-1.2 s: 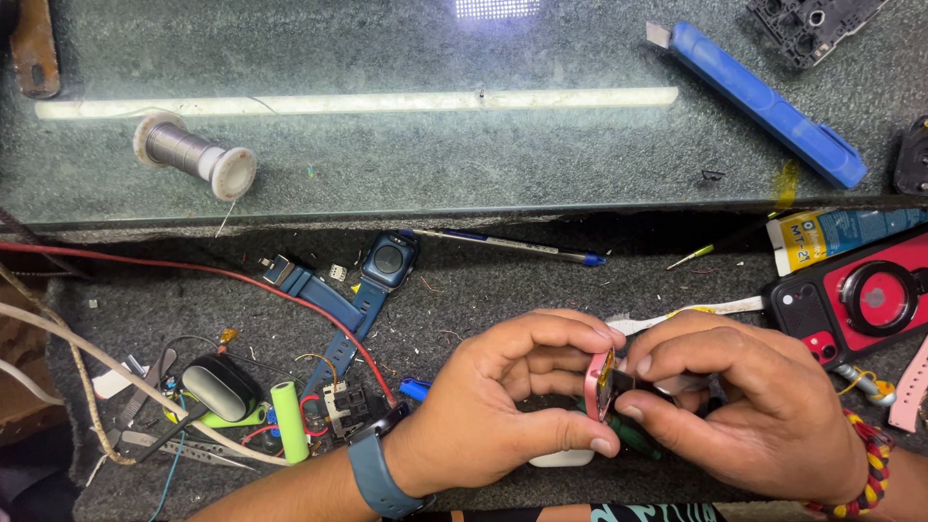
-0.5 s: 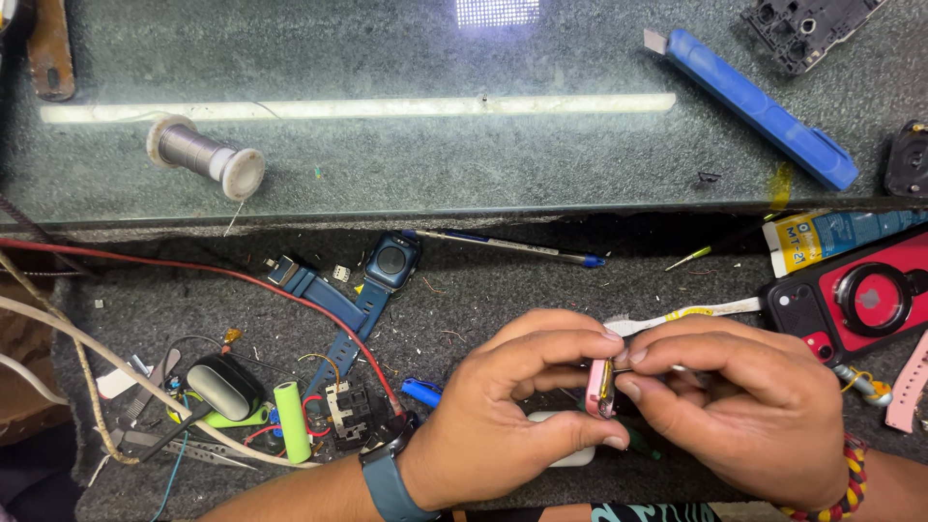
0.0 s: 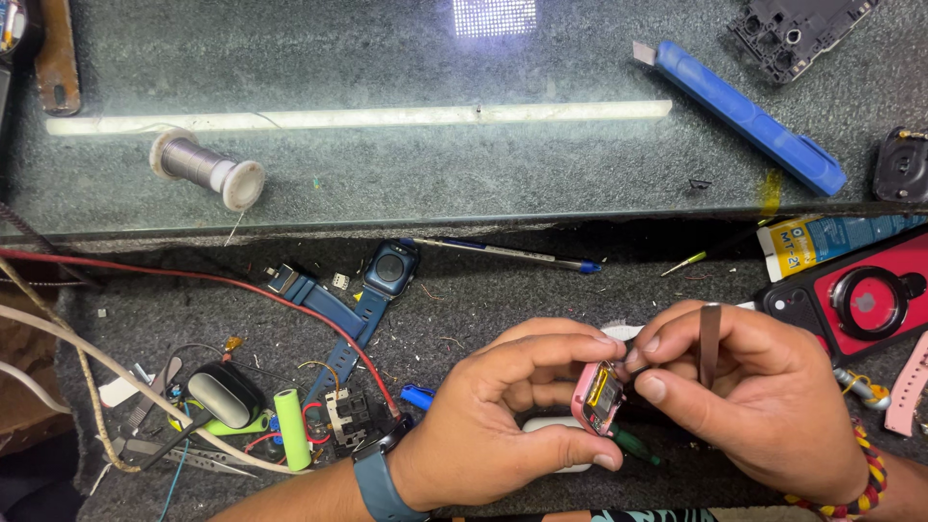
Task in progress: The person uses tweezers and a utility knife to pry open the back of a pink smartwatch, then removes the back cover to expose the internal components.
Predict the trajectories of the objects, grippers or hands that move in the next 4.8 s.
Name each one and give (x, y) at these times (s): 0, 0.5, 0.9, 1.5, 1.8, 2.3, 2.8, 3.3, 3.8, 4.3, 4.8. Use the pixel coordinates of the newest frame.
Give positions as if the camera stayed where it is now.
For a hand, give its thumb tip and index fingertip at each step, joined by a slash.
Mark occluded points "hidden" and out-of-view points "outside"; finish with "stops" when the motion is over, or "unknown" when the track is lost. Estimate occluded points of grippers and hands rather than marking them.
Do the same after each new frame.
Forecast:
pink smartwatch body: (597, 396) (592, 388) (587, 377) (590, 378) (566, 353) (550, 339) (575, 374) (579, 380) (570, 370) stops
metal tweezers: (709, 348) (703, 333) (718, 357) (654, 396) (701, 326) (772, 332) (735, 445) (707, 455) (693, 445) (667, 438) (655, 433)
left hand: (605, 461)/(615, 353) (599, 456)/(608, 337) (599, 441)/(601, 324) (597, 438)/(606, 326) (584, 415)/(567, 293) (566, 394)/(549, 282) (581, 435)/(584, 316) (584, 439)/(587, 326) (592, 435)/(564, 305) (595, 427)/(573, 329) (589, 425)/(571, 323)
right hand: (656, 384)/(653, 362) (659, 368)/(653, 352) (676, 382)/(679, 348) (623, 413)/(625, 359) (671, 357)/(665, 324) (804, 338)/(766, 324) (684, 441)/(751, 447) (658, 452)/(728, 470) (661, 452)/(717, 470) (656, 465)/(691, 467) (632, 456)/(663, 460)

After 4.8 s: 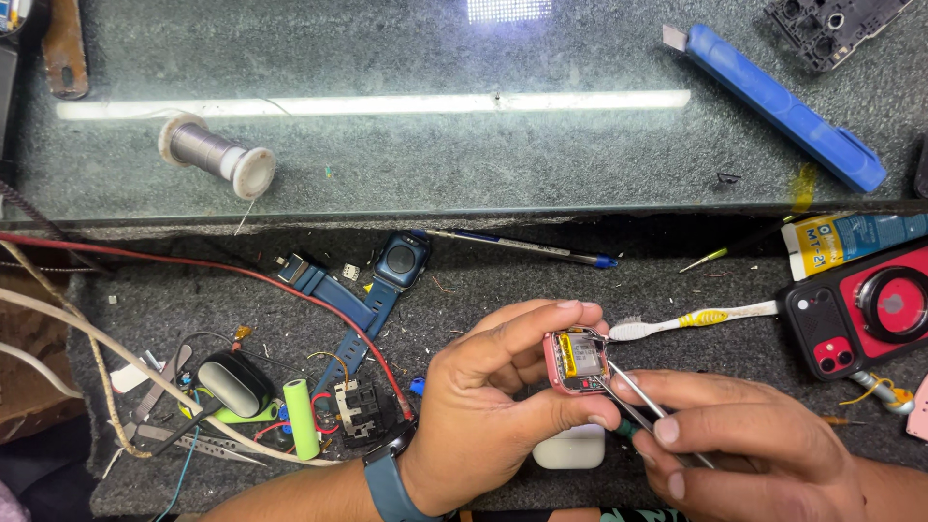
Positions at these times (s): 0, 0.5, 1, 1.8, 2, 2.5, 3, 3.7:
pink smartwatch body: (577, 361) (571, 362) (570, 363) (569, 369) (565, 368) (569, 369) (550, 334) (509, 302)
metal tweezers: (667, 428) (652, 424) (647, 420) (640, 415) (634, 412) (632, 413) (730, 404) (635, 418)
left hand: (598, 418)/(583, 315) (594, 415)/(572, 322) (592, 412)/(571, 324) (593, 415)/(571, 333) (596, 413)/(567, 334) (594, 420)/(575, 339) (572, 385)/(538, 276) (544, 343)/(501, 253)
right hand: (643, 450)/(675, 455) (632, 470)/(664, 464) (622, 481)/(649, 462) (625, 491)/(647, 466) (613, 483)/(633, 463) (645, 479)/(646, 472) (707, 414)/(747, 418) (622, 458)/(620, 411)

